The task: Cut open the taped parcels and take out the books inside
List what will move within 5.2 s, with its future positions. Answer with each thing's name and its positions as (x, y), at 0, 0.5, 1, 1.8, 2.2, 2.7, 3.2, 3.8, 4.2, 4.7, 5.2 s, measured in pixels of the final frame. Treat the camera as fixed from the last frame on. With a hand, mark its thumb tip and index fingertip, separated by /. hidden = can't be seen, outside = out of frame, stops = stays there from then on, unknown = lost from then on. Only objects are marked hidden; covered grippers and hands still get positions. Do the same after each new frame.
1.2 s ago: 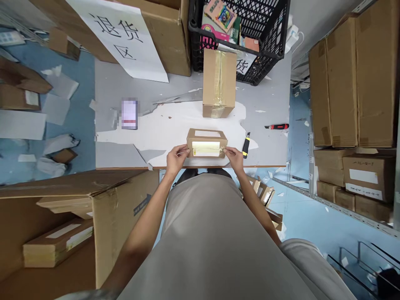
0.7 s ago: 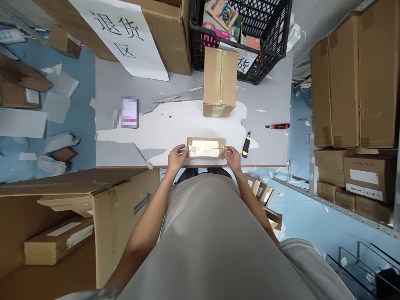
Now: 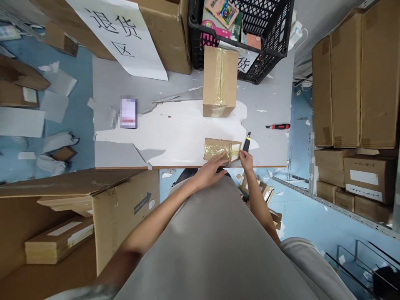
small flat taped cardboard parcel with white labels: (222, 150) (209, 145) (188, 147) (211, 144) (209, 143) (208, 146) (207, 138) (208, 151) (207, 143) stops
larger cardboard box with yellowish tape: (220, 81) (220, 81) (220, 81) (220, 81) (220, 81) (220, 81) (220, 81) (220, 81) (220, 81) (221, 84) (240, 89)
left hand: (227, 171)/(232, 161) (191, 150)/(192, 149) (169, 149)/(171, 148) (194, 146)/(190, 143) (191, 156)/(190, 153) (192, 153)/(189, 151) (191, 128)/(188, 132) (192, 150)/(188, 151) (190, 143)/(186, 140) (211, 111)/(208, 105) (224, 119)/(218, 108)
right hand: (240, 152)/(237, 151) (224, 150)/(223, 149) (176, 173)/(175, 160) (226, 148)/(227, 147) (225, 156)/(224, 155) (225, 151)/(225, 153) (224, 125)/(225, 131) (224, 149)/(226, 152) (224, 142)/(225, 145) (229, 107)/(226, 106) (241, 126)/(246, 123)

